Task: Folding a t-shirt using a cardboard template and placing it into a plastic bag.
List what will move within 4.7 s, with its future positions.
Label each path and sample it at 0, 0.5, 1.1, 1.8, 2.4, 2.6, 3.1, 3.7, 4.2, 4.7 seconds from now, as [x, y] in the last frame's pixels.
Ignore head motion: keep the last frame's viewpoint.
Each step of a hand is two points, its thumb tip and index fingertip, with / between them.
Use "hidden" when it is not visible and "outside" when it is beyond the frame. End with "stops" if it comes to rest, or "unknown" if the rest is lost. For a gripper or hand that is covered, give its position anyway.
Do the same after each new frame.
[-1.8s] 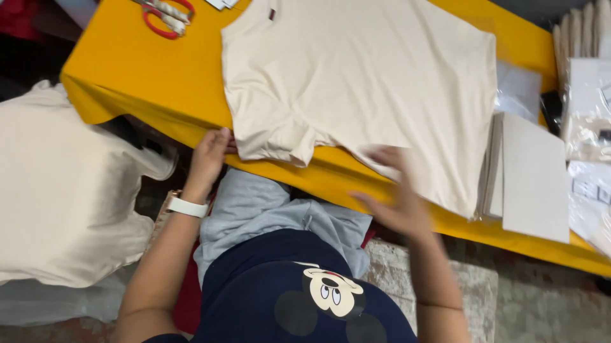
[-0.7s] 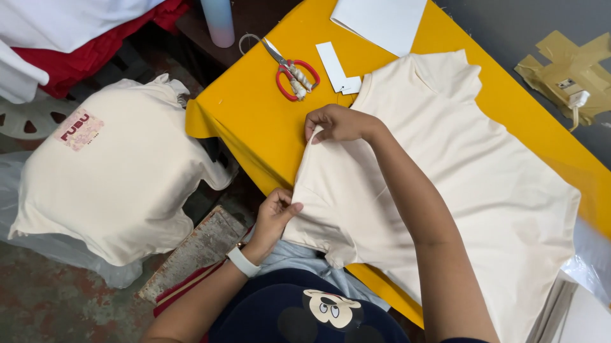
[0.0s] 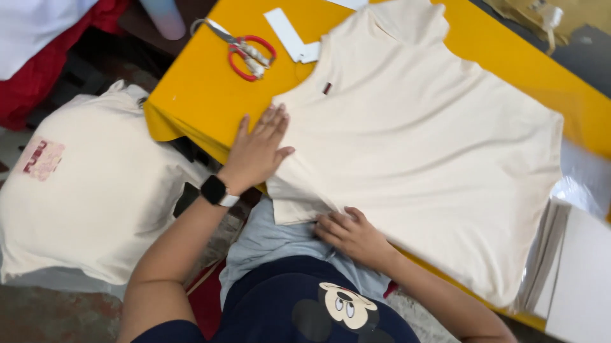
cream t-shirt: [415, 148] [400, 151] [410, 154] [389, 146] [387, 143] [385, 137] [386, 136] [391, 134] [384, 135] [385, 119]
left hand: [297, 151]/[293, 120] [274, 102]/[257, 93] [282, 84]/[273, 72] [323, 27]/[314, 26] [317, 21]/[311, 10] [319, 19]/[304, 16] [313, 12]/[308, 6] [299, 5]/outside [310, 14]/[301, 27] [294, 25]/[295, 25]
right hand: [328, 242]/[319, 231] [494, 312]/[498, 313] [536, 265]/[550, 260] outside [412, 7]/[424, 1] outside outside [366, 1]/outside outside [312, 19]/[309, 12]

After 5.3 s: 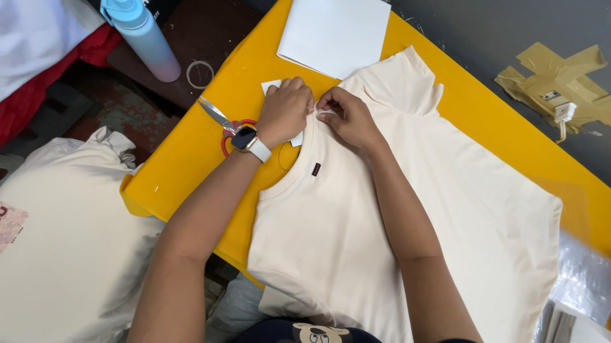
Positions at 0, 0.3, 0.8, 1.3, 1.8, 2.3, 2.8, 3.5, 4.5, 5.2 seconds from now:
cream t-shirt: [391, 219] [397, 219] [404, 220] [405, 220] [405, 217] [403, 218] [403, 218] [404, 218] [398, 215] [395, 215]
red-handled scissors: [229, 128] [241, 130] [210, 145] [265, 127] [270, 126] [269, 124] [271, 123] [274, 123] [217, 134] [217, 134]
left hand: [309, 107]/[307, 108] [269, 126]/[246, 125] [208, 168]/[190, 156] [247, 143]/[246, 120] [246, 134]/[258, 118] [247, 133]/[260, 115] [251, 132]/[264, 116] [254, 132]/[268, 116] [292, 98]/[286, 101] [346, 104]/[358, 91]
right hand: [320, 117]/[320, 107] [323, 115]/[316, 102] [320, 115]/[316, 113] [324, 111]/[323, 107] [320, 109]/[321, 108] [324, 110]/[322, 106] [324, 109]/[321, 106] [323, 108]/[321, 105] [435, 57]/[424, 61] [369, 93]/[368, 91]

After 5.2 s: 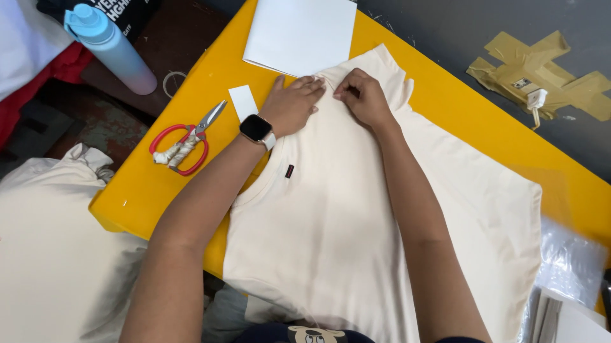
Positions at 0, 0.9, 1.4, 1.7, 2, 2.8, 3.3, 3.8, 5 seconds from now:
cream t-shirt: [372, 214] [373, 204] [371, 205] [377, 217] [378, 226] [392, 275] [386, 253] [388, 266] [382, 228]
grey cardboard sheet: hidden hidden [577, 332] [577, 332] [577, 332] [577, 332] [577, 332] [577, 332] outside
left hand: [316, 107]/[327, 94] [296, 87]/[283, 81] [295, 102]/[290, 82] [276, 89]/[280, 71] [231, 177]/[217, 185] [213, 239]/[206, 234] [235, 284]/[219, 276] [236, 294]/[241, 261] [297, 135]/[285, 97]
right hand: [338, 94]/[336, 92] [376, 34]/[385, 30] [308, 70]/[318, 69] [318, 73]/[329, 56] [302, 107]/[285, 100] [315, 215]/[304, 209] [232, 203]/[233, 200] [283, 312]/[280, 277] outside

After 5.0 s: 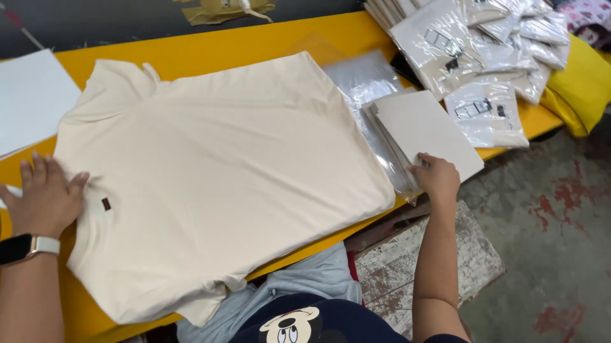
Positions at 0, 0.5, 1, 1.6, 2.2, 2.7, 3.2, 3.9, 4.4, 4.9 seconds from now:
grey cardboard sheet: [428, 136] [429, 139] [371, 134] [270, 209] [269, 208] [273, 203] [156, 192] [141, 197] [137, 198] [130, 198]
left hand: [86, 174]/[53, 159] [184, 237]/[178, 211] [170, 228]/[154, 202] [221, 242]/[204, 210] [217, 245]/[217, 223] [219, 246]/[219, 224] [86, 249]/[84, 231] [75, 227]/[78, 232] [78, 228]/[80, 234] [178, 317]/[172, 311]
right hand: [409, 166]/[420, 157] [398, 167]/[422, 149] [390, 177]/[379, 169] [357, 195]/[354, 174] [277, 195]/[276, 163] [273, 175]/[267, 155] [142, 160]/[131, 147] [150, 236]/[121, 210] unknown

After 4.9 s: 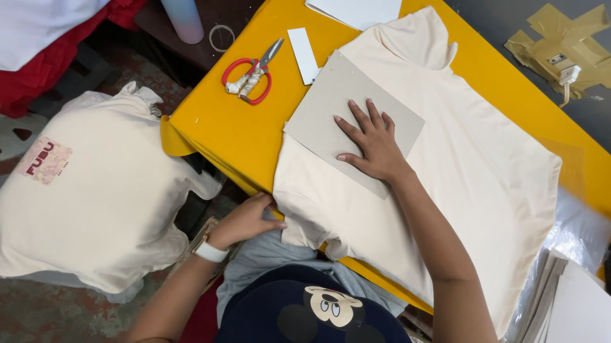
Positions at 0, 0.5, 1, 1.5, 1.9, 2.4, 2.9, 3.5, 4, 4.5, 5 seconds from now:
cream t-shirt: [415, 176] [421, 174] [437, 156] [434, 164] [426, 164] [413, 146] [415, 145] [425, 147] [424, 149] [433, 156] [439, 155]
grey cardboard sheet: [353, 123] [356, 121] [386, 111] [372, 103] stops
left hand: [287, 226]/[278, 212] [300, 230]/[307, 213] [367, 80]/[360, 86] [352, 89]/[335, 86] [360, 88]/[336, 88] [348, 80]/[328, 78] [350, 82]/[332, 82] [357, 87]/[340, 83] [350, 90]/[337, 83] [296, 136]/[278, 107] [292, 110]/[280, 102]

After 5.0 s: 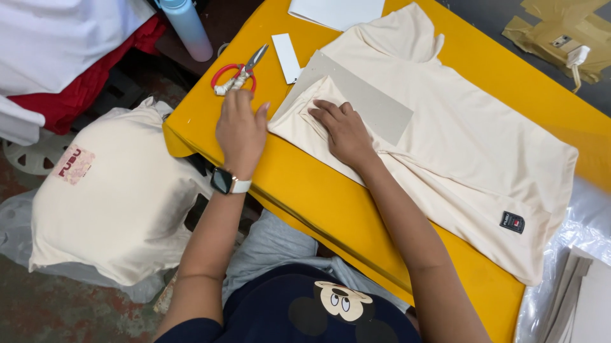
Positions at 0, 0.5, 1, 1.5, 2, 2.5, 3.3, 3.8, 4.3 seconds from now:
cream t-shirt: [430, 148] [424, 131] [412, 137] [400, 158] [407, 160] [398, 153] [408, 150] [409, 155] [402, 157]
left hand: [274, 108]/[261, 101] [333, 111]/[336, 84] [333, 114]/[332, 89] [314, 49]/[308, 50] [338, 89]/[343, 67] [352, 113]/[345, 83] [334, 102]/[343, 84] [325, 103]/[330, 98] [338, 99]/[333, 96]
right hand: [331, 124]/[312, 114] [365, 70]/[353, 67] [369, 91]/[372, 85] [307, 171]/[312, 165] [309, 173]/[313, 167] [505, 139]/[496, 111] [532, 246]/[529, 234] [368, 162]/[366, 156] [390, 112]/[390, 88]

